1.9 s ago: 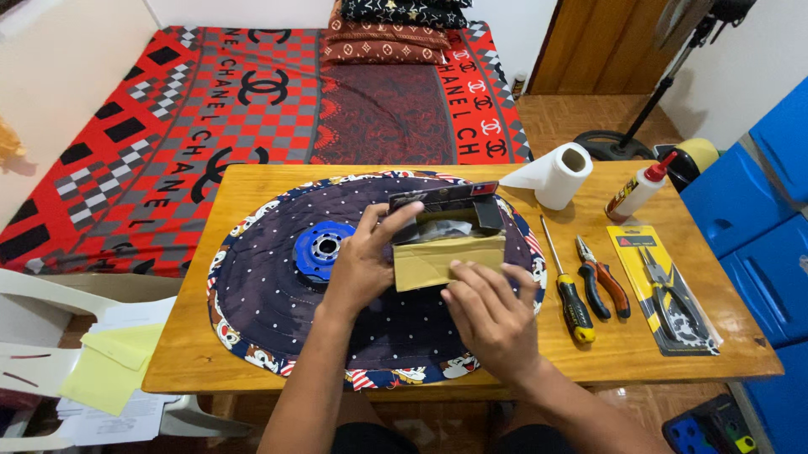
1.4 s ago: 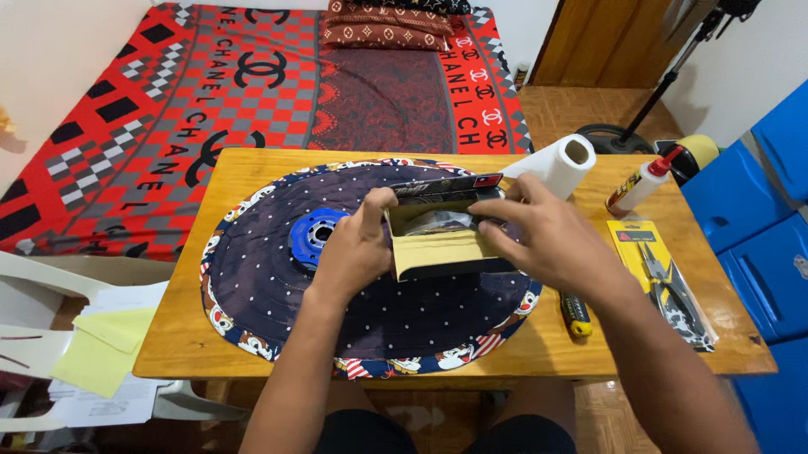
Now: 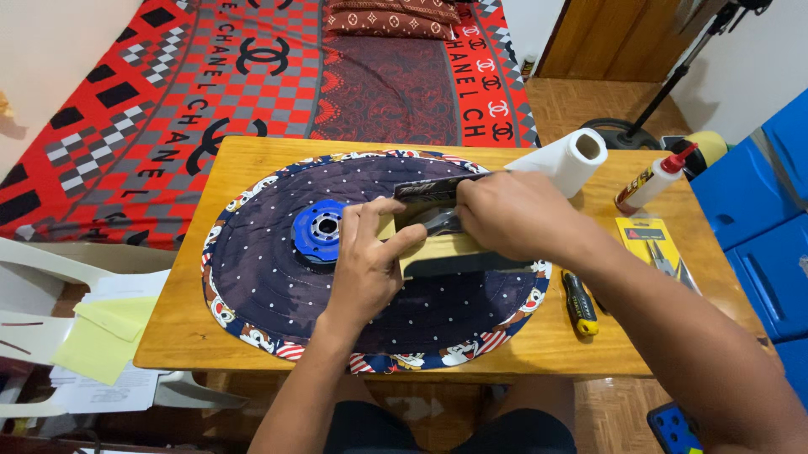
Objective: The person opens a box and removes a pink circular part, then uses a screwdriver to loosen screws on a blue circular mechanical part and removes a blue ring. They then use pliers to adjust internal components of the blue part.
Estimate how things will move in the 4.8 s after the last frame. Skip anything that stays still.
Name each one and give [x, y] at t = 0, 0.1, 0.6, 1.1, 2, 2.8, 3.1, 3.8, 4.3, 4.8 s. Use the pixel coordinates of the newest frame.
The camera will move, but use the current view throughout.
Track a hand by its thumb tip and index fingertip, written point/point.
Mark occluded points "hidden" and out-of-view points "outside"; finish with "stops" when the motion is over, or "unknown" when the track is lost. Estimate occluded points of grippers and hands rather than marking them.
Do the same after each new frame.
pink TSMP cardboard box: [447, 232] [444, 235] [448, 244] [457, 268] [449, 271] [272, 174] [235, 189] [261, 194] stops
clear plastic bag: [441, 222] [438, 221] [444, 205] [457, 188] [442, 205] [532, 215] [489, 263] [468, 283] [463, 263] [452, 246]
pink circular clutch part: hidden hidden [457, 214] [466, 209] [458, 228] [551, 226] [501, 267] [476, 284] [479, 259] [478, 247]
left hand: [398, 249]/[423, 230] [398, 249]/[422, 228] [401, 256]/[428, 228] [427, 266]/[441, 236] [435, 259]/[434, 236] [234, 146]/[232, 136] [205, 146]/[187, 140] [268, 163]/[256, 156] [435, 265]/[435, 289] [387, 280]/[393, 286]
right hand: [460, 210]/[476, 211] [456, 213]/[473, 208] [487, 174]/[481, 168] [484, 121]/[499, 130] [424, 196]/[450, 155] [577, 162]/[571, 187] [504, 211]/[501, 228] [472, 230]/[481, 250] [488, 204]/[474, 220] [502, 208]/[474, 219]

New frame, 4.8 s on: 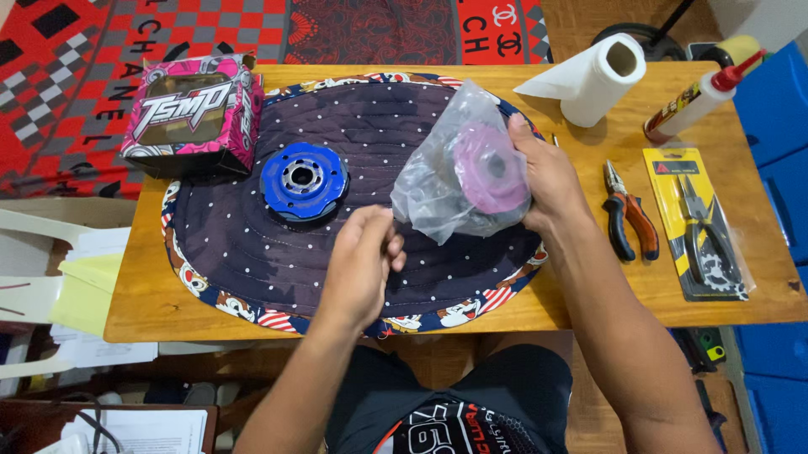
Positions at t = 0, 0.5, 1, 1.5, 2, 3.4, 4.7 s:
clear plastic bag: [460, 168] [461, 161] [497, 156] [464, 198] [478, 198] [469, 134] [463, 155]
pink circular clutch part: [490, 168] [483, 172] [495, 162] [457, 209] [407, 258] [315, 268] [277, 283]
small pink ring: hidden hidden hidden hidden [417, 240] [391, 231] [387, 240]
left hand: [384, 210]/[392, 217] [450, 221]/[443, 205] [475, 205]/[451, 169] [414, 244]/[433, 216] [385, 274]/[393, 249] [269, 245]/[290, 231] [399, 267]/[375, 219]
right hand: [521, 118]/[486, 133] [532, 122]/[489, 124] [549, 131]/[498, 126] [502, 154]/[468, 130] [515, 160]/[487, 141] [543, 110]/[520, 114] [529, 122]/[499, 126]

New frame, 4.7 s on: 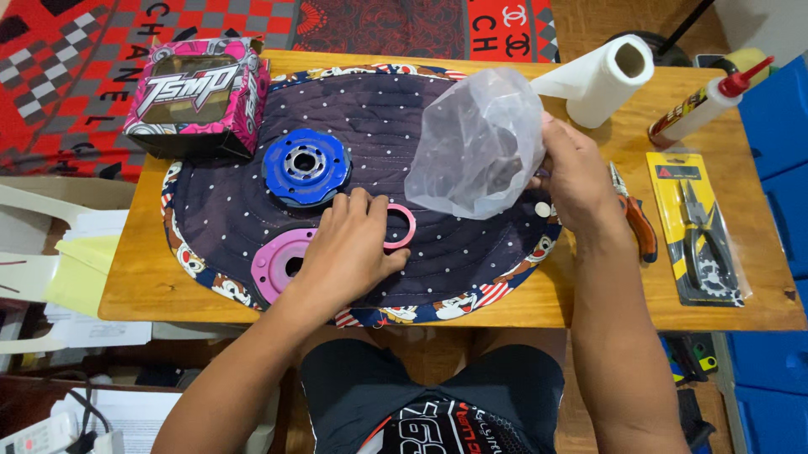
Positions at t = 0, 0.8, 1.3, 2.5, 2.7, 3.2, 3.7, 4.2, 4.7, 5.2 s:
clear plastic bag: [477, 144] [472, 162] [238, 151] outside outside outside hidden hidden hidden hidden
pink circular clutch part: [288, 265] [288, 265] [288, 265] [288, 265] [288, 265] [284, 253] [312, 254] [460, 143] [473, 139] [468, 147]
small pink ring: [394, 226] [467, 171] [338, 206] outside outside outside hidden hidden hidden hidden
blue circular clutch part: [306, 166] [306, 166] [306, 166] [306, 166] [306, 166] [306, 166] [327, 151] [325, 159] [330, 152] [388, 221]
left hand: [403, 255]/[381, 205] [456, 220]/[443, 114] [330, 211]/[279, 158] outside outside [131, 306]/[107, 282] [297, 155]/[279, 108] [357, 203]/[321, 112] [362, 178]/[338, 100] [390, 194]/[369, 173]
right hand: [545, 115]/[513, 118] [523, 133]/[502, 149] [394, 122]/[368, 149] [186, 405]/[179, 425] [209, 389]/[198, 406] [297, 315]/[284, 254] [316, 311]/[291, 205] [436, 195]/[479, 88] [449, 176]/[493, 95] [432, 258]/[434, 210]

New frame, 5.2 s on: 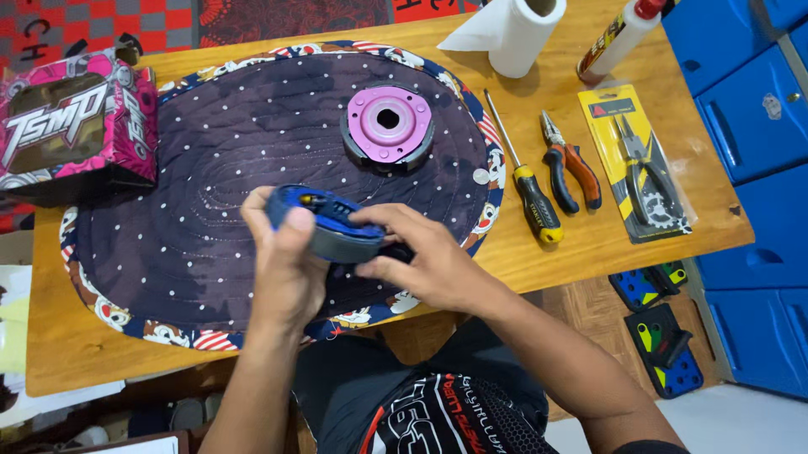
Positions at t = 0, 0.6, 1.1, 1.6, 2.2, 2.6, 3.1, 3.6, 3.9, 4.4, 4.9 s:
blue circular clutch part: [323, 224] [363, 263] [365, 265] [366, 261] [370, 265] [370, 262] [345, 257] [351, 252] [355, 253] [354, 244] [354, 234]
black and yellow screwdriver: [523, 174] [523, 174] [523, 174] [523, 174] [523, 174] [509, 174] [548, 194] [511, 226] [514, 220] [490, 199] [475, 195]
left hand: [296, 217]/[276, 190] [367, 319]/[325, 215] [376, 328]/[326, 219] [378, 320]/[334, 217] [380, 318]/[327, 216] [394, 322]/[327, 214] [367, 300]/[307, 210] [374, 294]/[341, 229] [374, 294]/[344, 231] [374, 289]/[343, 226] [376, 287]/[349, 229]
right hand: [361, 272]/[352, 219] [410, 283]/[377, 250] [471, 189]/[459, 171] [626, 125]/[632, 127] [680, 156]/[681, 151] [507, 211]/[530, 183] [580, 226]/[580, 192] [553, 232]/[542, 212] [556, 227]/[543, 200] [532, 206]/[516, 174] [508, 201]/[496, 168]

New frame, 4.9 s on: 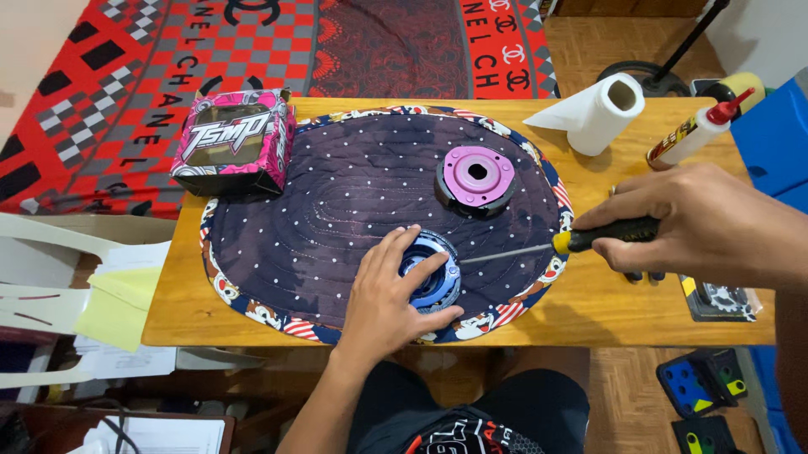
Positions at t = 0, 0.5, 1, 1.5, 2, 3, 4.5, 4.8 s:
black and yellow screwdriver: [563, 242] [555, 238] [554, 236] [517, 216] [499, 223] [592, 186] [514, 291] [511, 286]
left hand: [454, 311]/[444, 254] [454, 313]/[441, 256] [453, 312]/[448, 261] [451, 308]/[447, 263] [449, 312]/[450, 268] [456, 326]/[398, 243] [451, 339]/[387, 254] [451, 337]/[387, 252]
right hand: [591, 252]/[580, 226] [591, 244]/[582, 218] [584, 243]/[575, 218] [524, 96]/[527, 151] [529, 123]/[548, 183] [693, 145]/[676, 133] [522, 315]/[514, 277] [521, 310]/[513, 272]

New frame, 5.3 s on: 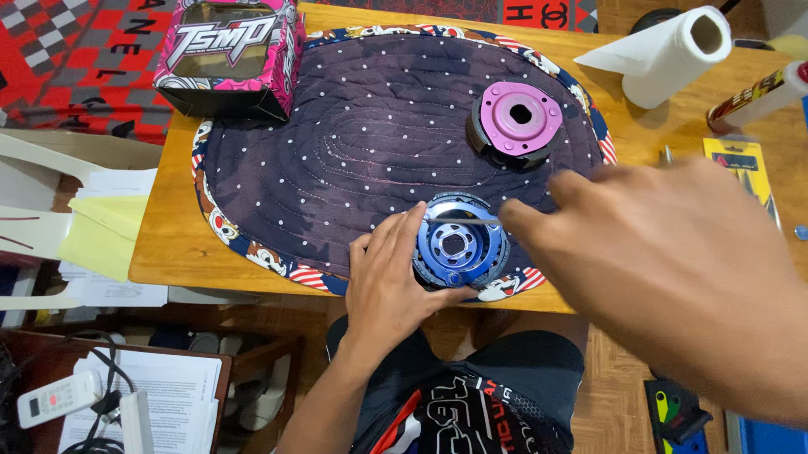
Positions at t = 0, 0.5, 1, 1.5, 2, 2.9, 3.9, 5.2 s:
black and yellow screwdriver: [501, 223] [516, 203] [516, 208] [527, 201] [536, 215] [543, 236] [538, 200] [527, 247]
right hand: [582, 260]/[538, 212] [537, 215]/[556, 209] [531, 222]/[558, 208] [539, 209]/[540, 206] [532, 220]/[536, 212] [542, 256]/[532, 227] [540, 218]/[533, 197] [560, 272]/[575, 261]

